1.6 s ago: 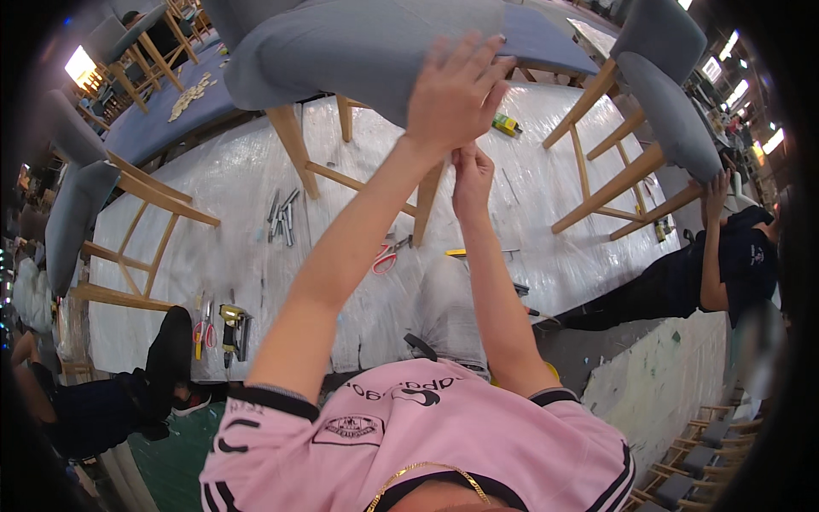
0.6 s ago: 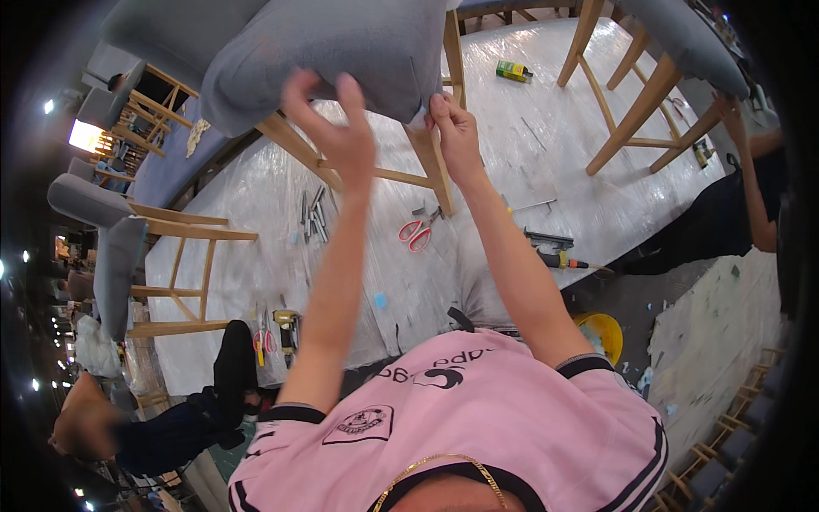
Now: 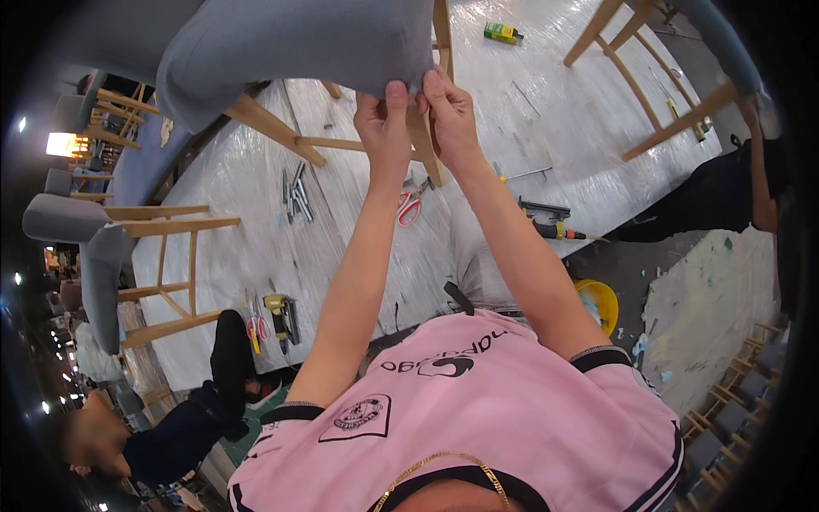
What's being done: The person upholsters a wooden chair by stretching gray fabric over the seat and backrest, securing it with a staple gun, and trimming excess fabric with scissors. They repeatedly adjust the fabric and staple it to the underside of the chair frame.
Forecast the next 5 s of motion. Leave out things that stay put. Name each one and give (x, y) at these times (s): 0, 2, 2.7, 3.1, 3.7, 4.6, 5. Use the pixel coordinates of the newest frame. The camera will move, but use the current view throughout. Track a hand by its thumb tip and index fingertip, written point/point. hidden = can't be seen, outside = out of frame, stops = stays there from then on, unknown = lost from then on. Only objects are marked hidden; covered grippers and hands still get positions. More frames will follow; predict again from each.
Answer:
gray fabric seat cover: (314, 41) (330, 41) (284, 15) (271, 20) (245, 24) (249, 29) (240, 21)
left hand: (394, 81)/(404, 83) (464, 93)/(444, 77) (437, 71)/(422, 53) (468, 71)/(436, 47) (432, 62)/(397, 39) (456, 67)/(409, 40) (433, 58)/(394, 41)
right hand: (430, 74)/(422, 107) (234, 62)/outside (347, 38)/outside (269, 75)/(225, 12) outside (252, 59)/(216, 9) (219, 68)/(192, 28)

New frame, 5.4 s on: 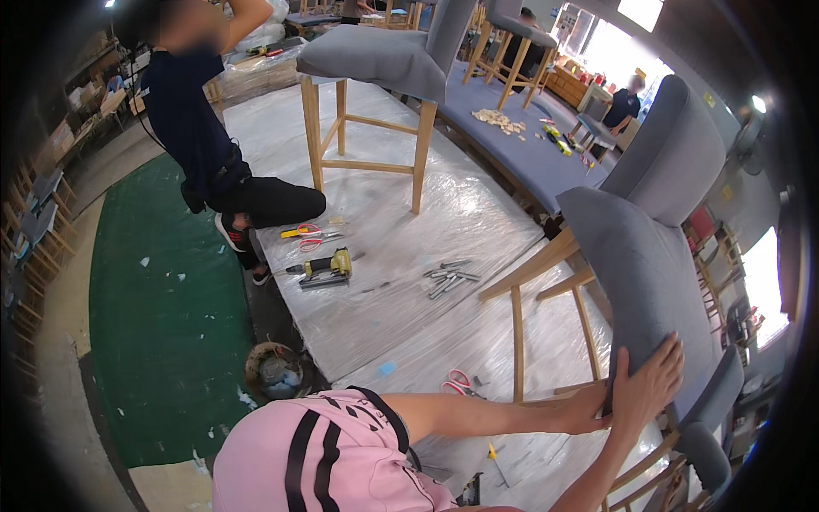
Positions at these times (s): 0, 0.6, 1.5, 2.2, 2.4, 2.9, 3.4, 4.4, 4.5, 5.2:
gray fabric seat cover: (646, 282) (650, 296) (651, 297) (650, 298) (649, 297) (652, 297) (650, 295) (653, 306) (653, 312) (643, 336)
left hand: (613, 419)/(621, 387) (608, 420)/(611, 401) (609, 405)/(609, 389) (611, 409)/(611, 385) (612, 410)/(612, 385) (611, 409)/(613, 383) (611, 408)/(610, 385) (605, 396)/(602, 383) (604, 395)/(600, 388) (598, 393)/(585, 396)
right hand: (631, 350)/(676, 329) (601, 280)/(619, 258) (619, 417)/(599, 421) (616, 420)/(598, 419) (616, 420)/(597, 420) (615, 420)/(597, 421) (615, 419)/(598, 420) (612, 416)/(590, 419) (609, 412)/(587, 416) (606, 411)/(581, 411)

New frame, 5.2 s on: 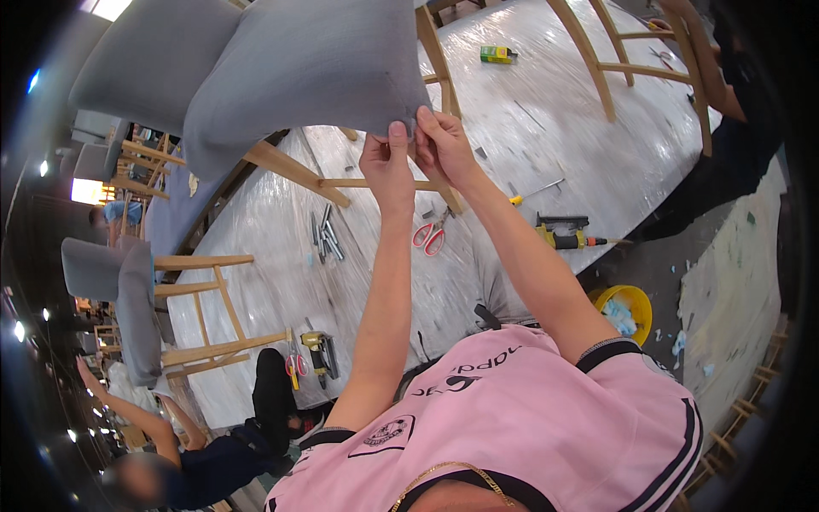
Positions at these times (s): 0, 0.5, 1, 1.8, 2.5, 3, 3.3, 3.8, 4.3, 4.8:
gray fabric seat cover: (320, 74) (312, 67) (317, 66) (316, 118) (252, 135) (336, 82) (320, 95) (325, 66) (303, 67) (296, 64)
small flat wooden piece: hidden hidden hidden hidden hidden hidden hidden hidden (497, 173) (350, 144)
left hand: (394, 126)/(402, 138) (403, 105)/(398, 104) (398, 102)/(388, 97) (391, 116)/(371, 106) (369, 119)/(363, 107) (358, 115)/(355, 100) (360, 127)/(355, 114) (390, 111)/(373, 108) (396, 114)/(387, 107) (414, 103)/(403, 94)
right hand: (424, 110)/(420, 144) (426, 105)/(423, 138) (423, 113)/(417, 143) (468, 238)/(472, 236) (467, 225)/(471, 224) (459, 227)/(463, 228) (506, 215)/(506, 214) (507, 231)/(508, 231) (501, 183)/(499, 182) (445, 95)/(447, 85)

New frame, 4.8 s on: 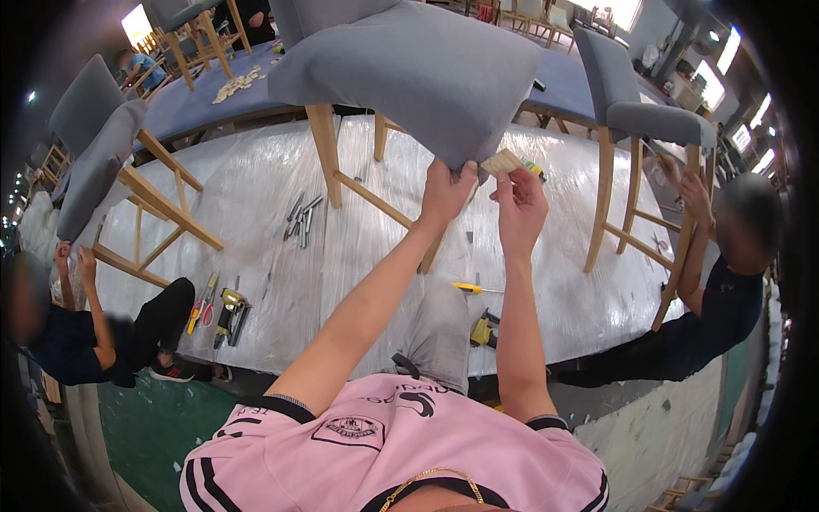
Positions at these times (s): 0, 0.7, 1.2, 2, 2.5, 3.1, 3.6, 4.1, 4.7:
gray fabric seat cover: (416, 74) (418, 76) (416, 73) (416, 77) (415, 75) (418, 76) (419, 68) (386, 68) (398, 72)
small flat wooden piece: (500, 163) (493, 156) (491, 160) (484, 156) (463, 251) (443, 267) (426, 280) stops
left hand: (471, 166)/(465, 154) (471, 165)/(467, 156) (472, 165)/(467, 155) (472, 166)/(467, 154) (472, 168)/(465, 157) (472, 171)/(468, 160) (464, 169)/(467, 163) (487, 183)/(477, 156) (485, 180)/(473, 152)
right hand: (500, 175)/(504, 170) (494, 167)/(500, 160) (493, 172)/(501, 175) (494, 169)/(501, 170) (483, 236)/(489, 232) (479, 49)/(482, 43) (384, 128)/(402, 67) (391, 129)/(408, 61) (413, 108)/(444, 62)

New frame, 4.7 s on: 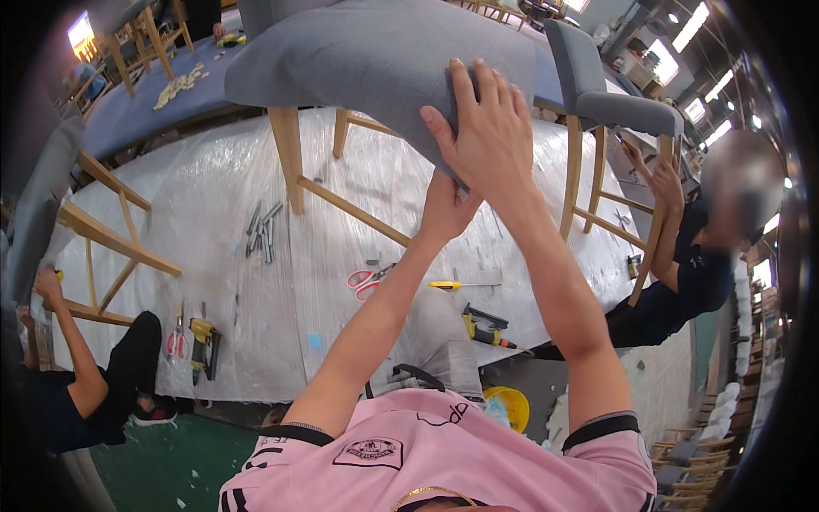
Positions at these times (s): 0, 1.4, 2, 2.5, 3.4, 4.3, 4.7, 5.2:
gray fabric seat cover: (390, 67) (424, 69) (411, 91) (416, 86) (409, 75) (411, 80) (408, 69) (408, 71)
small flat wooden piece: (430, 298) (430, 298) (430, 298) (430, 298) hidden (510, 178) (506, 165) (505, 164)
left hand: (484, 187)/(468, 154) (485, 170)/(466, 179) (477, 174)/(458, 186) (471, 166)/(459, 178) (467, 190)/(455, 176) (472, 174)/(465, 160) (473, 166)/(464, 153) (471, 167)/(469, 158)
right hand: (417, 113)/(455, 59) (478, 184)/(461, 207) (482, 180)/(465, 206) (479, 179)/(461, 202) (382, 291)/(380, 282) (510, 187)/(517, 180) (502, 172)/(511, 164) (501, 174)/(511, 167)

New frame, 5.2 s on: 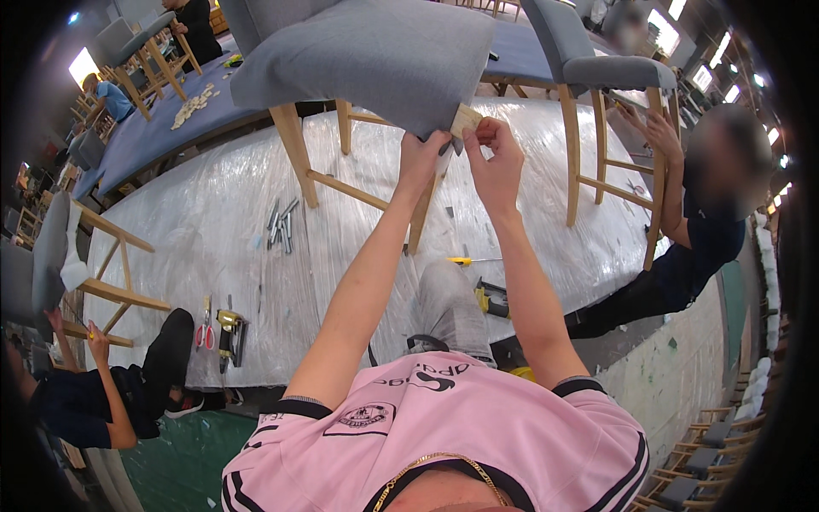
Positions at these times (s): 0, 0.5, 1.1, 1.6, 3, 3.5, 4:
gray fabric seat cover: (377, 61) (377, 63) (378, 63) (376, 56) (377, 85) (384, 61) (397, 59)
small flat wooden piece: (466, 122) (466, 122) (468, 129) (464, 123) (445, 223) stops
right hand: (466, 132)/(476, 126) (464, 135)/(475, 131) (465, 139)/(477, 135) (462, 135)/(473, 129) (368, 78)/(384, 39) (435, 155)/(420, 176) (456, 138)/(436, 165)

